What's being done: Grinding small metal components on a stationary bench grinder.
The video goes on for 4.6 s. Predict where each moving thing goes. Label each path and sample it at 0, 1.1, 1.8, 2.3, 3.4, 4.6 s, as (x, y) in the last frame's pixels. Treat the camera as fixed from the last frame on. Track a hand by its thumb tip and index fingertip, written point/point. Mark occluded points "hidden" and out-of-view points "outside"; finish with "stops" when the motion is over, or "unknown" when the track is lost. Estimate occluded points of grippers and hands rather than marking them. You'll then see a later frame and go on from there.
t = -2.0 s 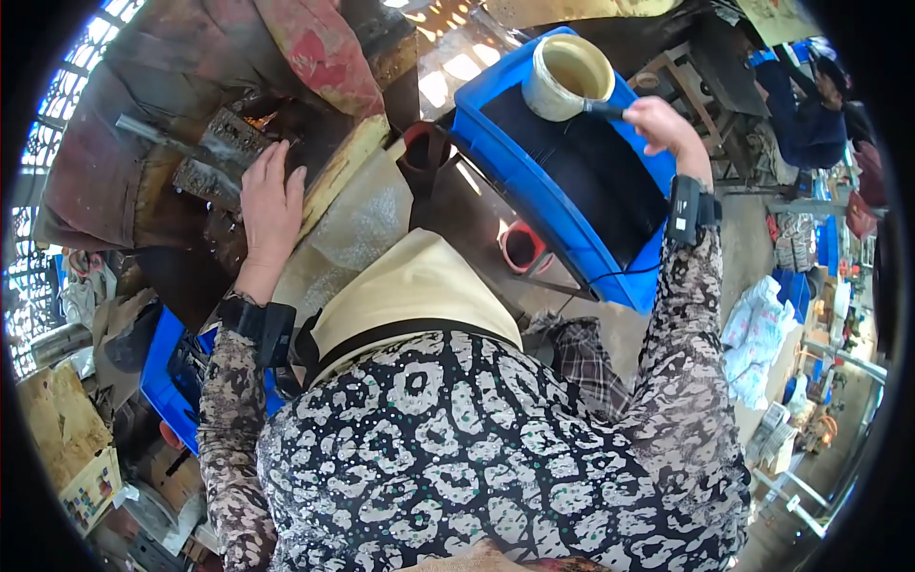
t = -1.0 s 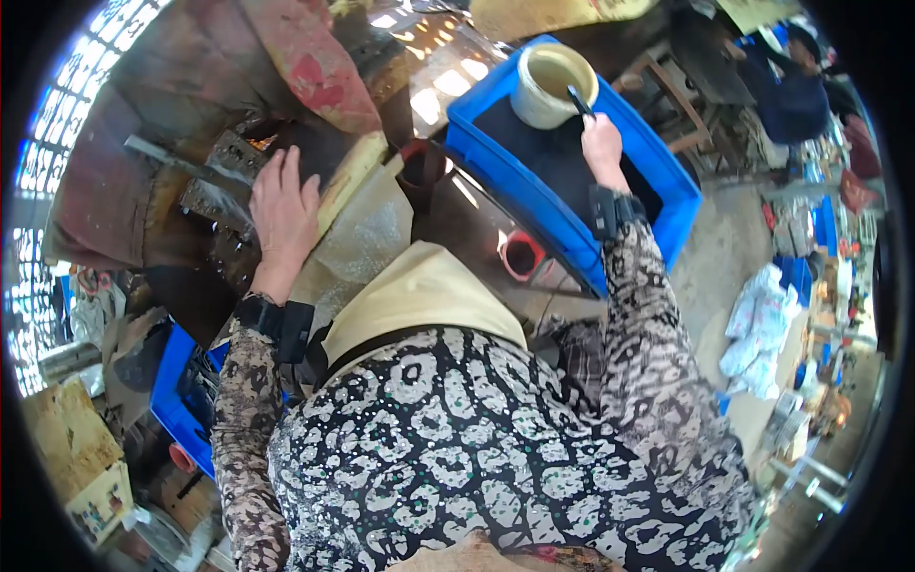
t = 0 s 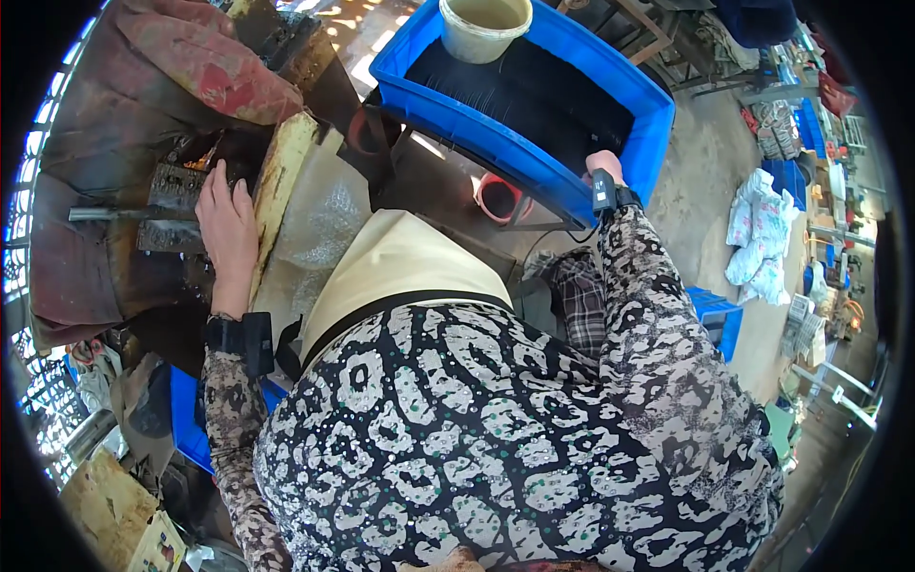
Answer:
hinged metal clamp with lever handle: (147, 214) (147, 214) (147, 214) (147, 214) (147, 214) (172, 185)
right hand: (588, 165)/(586, 168) (592, 162)/(593, 170) (583, 128)/(592, 143) (583, 137)/(597, 147) (156, 106)/(170, 86) (91, 157)/(107, 127)

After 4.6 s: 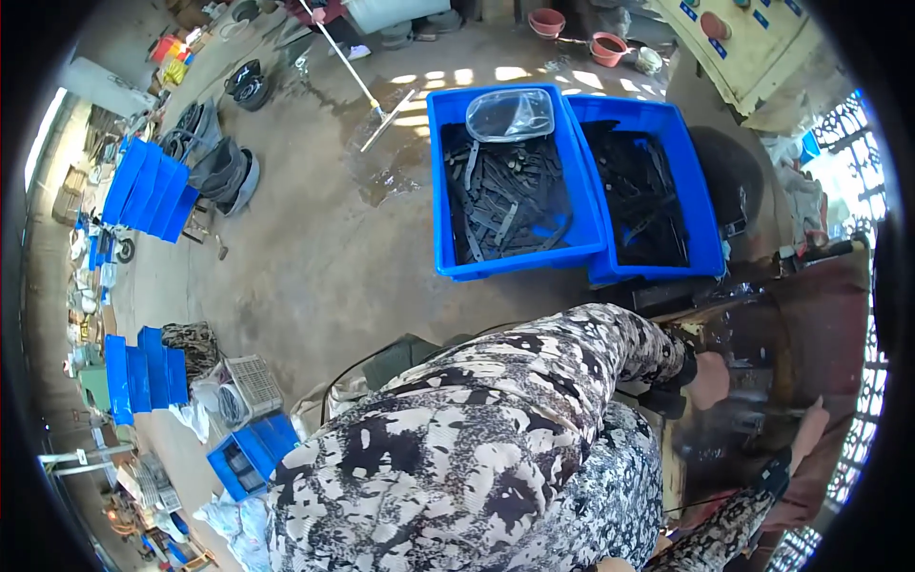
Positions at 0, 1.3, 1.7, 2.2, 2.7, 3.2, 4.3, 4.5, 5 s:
hinged metal clamp with lever handle: (751, 410) (762, 415) (762, 416) (764, 416) (762, 418) (729, 444) (692, 447) stops
small dark metal strip: hidden hidden hidden hidden hidden hidden (723, 451) (722, 446) (744, 439)
left hand: (701, 402)/(703, 394) (707, 407)/(709, 400) (705, 407)/(708, 401) (704, 407)/(708, 401) (710, 406)/(715, 401) (733, 397)/(744, 394) (706, 376)/(705, 377) (721, 385)/(720, 380) (716, 416)/(722, 415)
right hand: (820, 395)/(811, 415) (820, 400)/(813, 417) (819, 403)/(813, 420) (819, 402)/(812, 419) (816, 409)/(812, 424) (704, 468)/(713, 466) (710, 468)/(708, 460) (726, 465)/(719, 458) (740, 442)/(742, 431)

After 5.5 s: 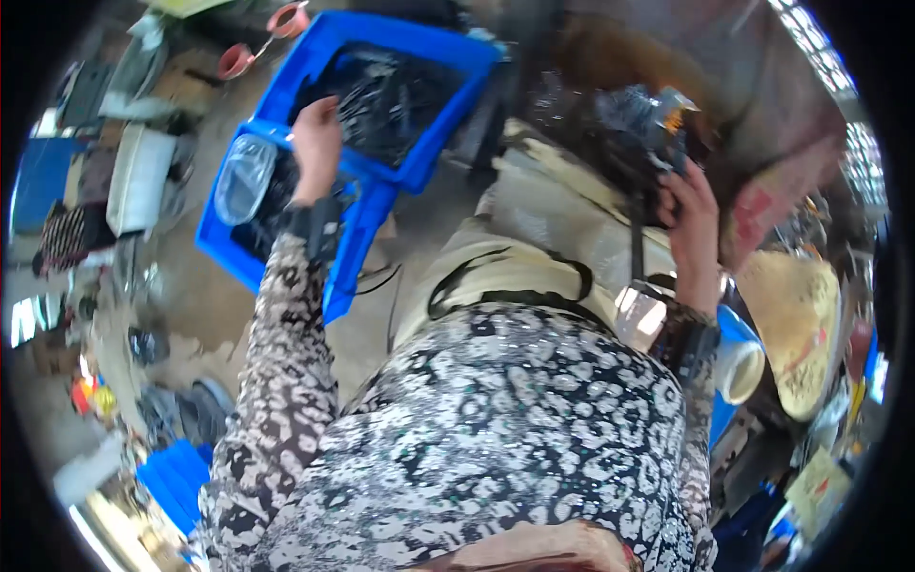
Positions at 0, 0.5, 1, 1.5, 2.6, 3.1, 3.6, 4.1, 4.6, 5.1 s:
hinged metal clamp with lever handle: (638, 203) (638, 203) (638, 203) (642, 201) (642, 196) (681, 111) (681, 81) (676, 91) stops
small dark metal strip: (678, 154) (698, 184) (705, 208) (634, 287) (608, 285) (728, 64) (734, 33) (709, 148) (693, 164) (692, 166)
small dark metal strip: hidden hidden (385, 89) (589, 54) (626, 136) hidden hidden hidden hidden hidden
left hand: (335, 106)/(335, 99) (406, 120)/(403, 122) (402, 107)/(394, 111) (581, 78)/(593, 69) (590, 116)/(615, 118) (576, 101)/(589, 81) (587, 109)/(594, 99) (363, 166)/(371, 155) (326, 221)/(320, 225) (331, 208)/(325, 207)
right hand: (671, 176)/(668, 154) (683, 197)/(679, 187) (689, 218)/(686, 209) (610, 294)/(620, 263) (616, 266)/(624, 250) (714, 56)/(729, 55) (722, 33)/(737, 28) (703, 164)/(710, 162) (683, 169)/(689, 167) (682, 170)/(686, 167)

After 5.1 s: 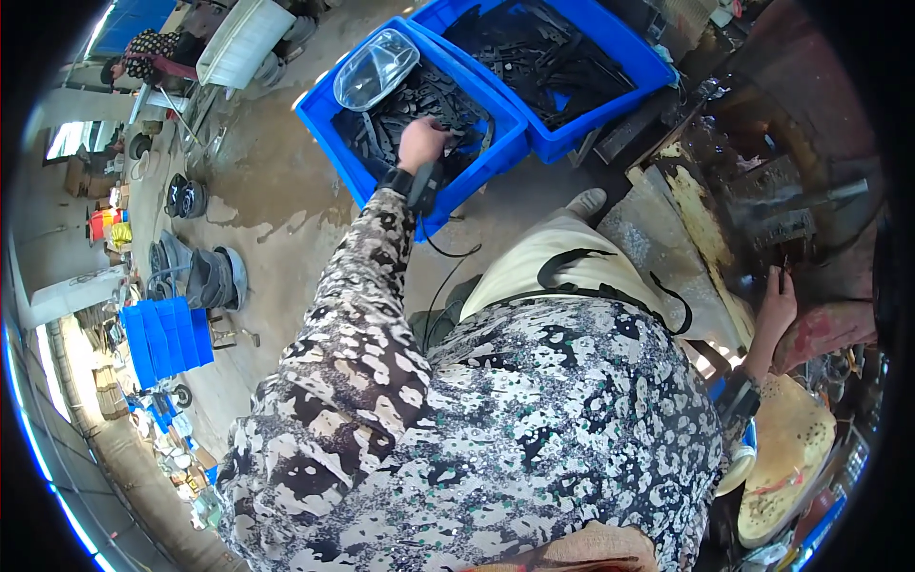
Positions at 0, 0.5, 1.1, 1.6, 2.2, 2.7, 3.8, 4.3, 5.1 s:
small dark metal strip: (783, 269) (782, 268) (770, 265) (767, 264) (766, 263) (766, 263) (857, 174) hidden hidden
small dark metal strip: (452, 133) (434, 121) (443, 71) (755, 181) (745, 193) (746, 187) (744, 192) (739, 201) (733, 207)
left hand: (447, 138)/(441, 134) (430, 128)/(428, 126) (434, 97)/(439, 96) (733, 179)/(772, 180) (715, 188)/(722, 193) (720, 186)/(721, 189) (720, 193)/(719, 195) (715, 202)/(715, 202) (711, 205)/(707, 206)
right hand: (775, 267)/(778, 267) (773, 267)/(777, 265) (766, 265)/(764, 273) (764, 263)/(761, 276) (764, 266)/(760, 279) (763, 265)/(760, 279) (857, 172)/(859, 181) (849, 163)/(854, 178) (847, 162)/(853, 175)

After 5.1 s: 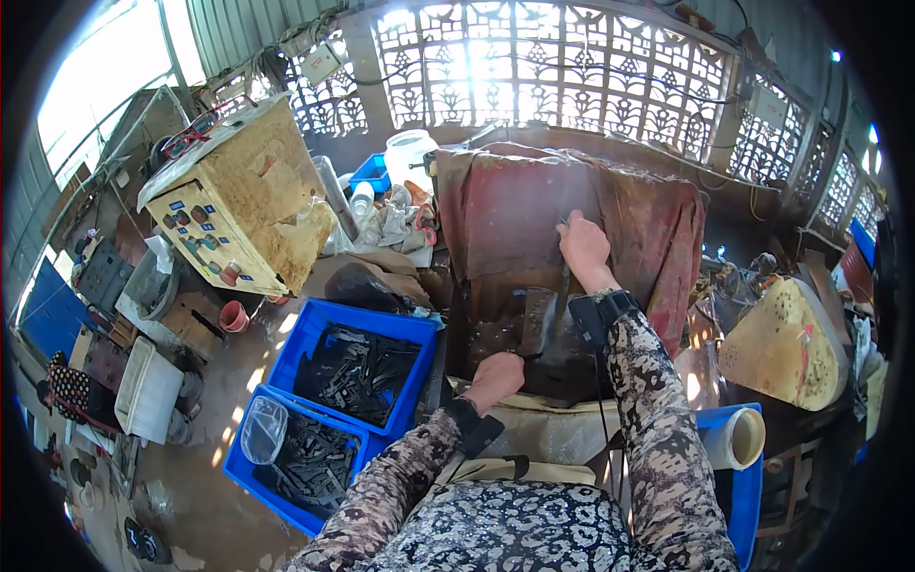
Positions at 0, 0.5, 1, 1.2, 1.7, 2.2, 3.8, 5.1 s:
hinged metal clamp with lever handle: (562, 296) (561, 296) (562, 293) (561, 294) (562, 293) (563, 296) (558, 395) (558, 395)
small dark metal strip: hidden hidden hidden hidden hidden hidden (581, 334) (614, 331)
small dark metal strip: hidden hidden hidden hidden hidden hidden (556, 341) (614, 335)
small dark metal strip: (530, 357) (531, 359) (530, 358) (529, 360) (526, 354) (522, 348) (539, 329) (552, 351)
right hand: (561, 228)/(574, 225) (562, 228)/(574, 226) (560, 227)/(572, 225) (561, 227)/(571, 225) (560, 227)/(570, 227) (560, 227)/(570, 228) (568, 332)/(567, 324) (609, 344)/(614, 345)

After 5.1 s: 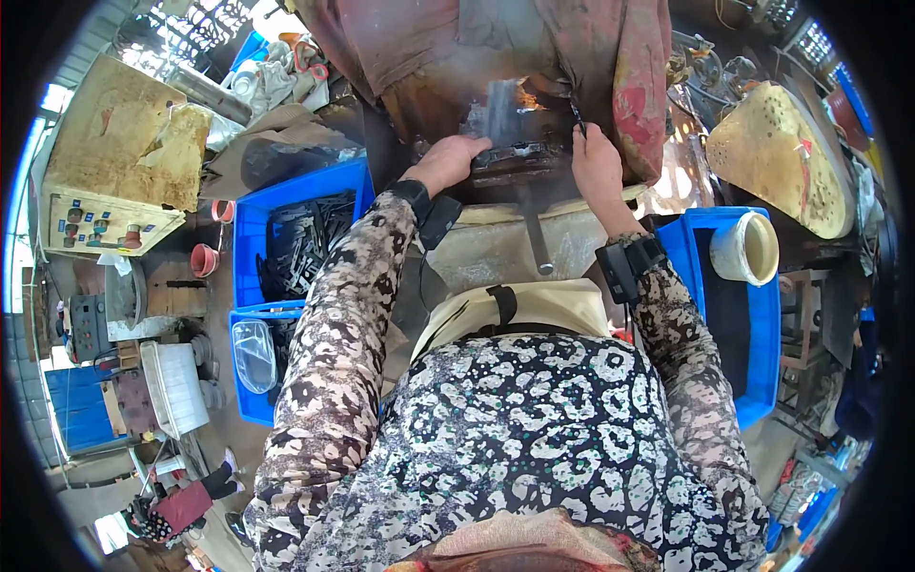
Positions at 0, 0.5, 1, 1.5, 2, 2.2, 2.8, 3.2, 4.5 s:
hinged metal clamp with lever handle: (525, 196) (522, 189) (516, 115) (496, 81) stops
small dark metal strip: (578, 114) (586, 119) (591, 117) (588, 119) (588, 120) (589, 118) (604, 109) (604, 108) (579, 135)
small dark metal strip: (579, 119) (587, 122) (592, 120) (590, 122) (590, 122) (591, 120) (606, 106) (606, 106) (583, 136)
small dark metal strip: hidden hidden hidden hidden hidden hidden hidden (276, 275) (344, 158)
left hand: (468, 158)/(488, 150) (529, 242)/(547, 234) (530, 92)/(518, 67) (501, 22)/(486, 2) (443, 44)/(427, 21) (326, 136)/(326, 128) (306, 343)/(309, 343) (288, 285)/(289, 278) (339, 198)/(344, 168)
right hand: (576, 130)/(583, 131) (582, 131)/(587, 135) (585, 130)/(591, 136) (585, 131)/(589, 133) (584, 131)/(589, 135) (586, 134)/(593, 139) (598, 124)/(597, 124) (598, 125)/(598, 126) (575, 154)/(580, 156)

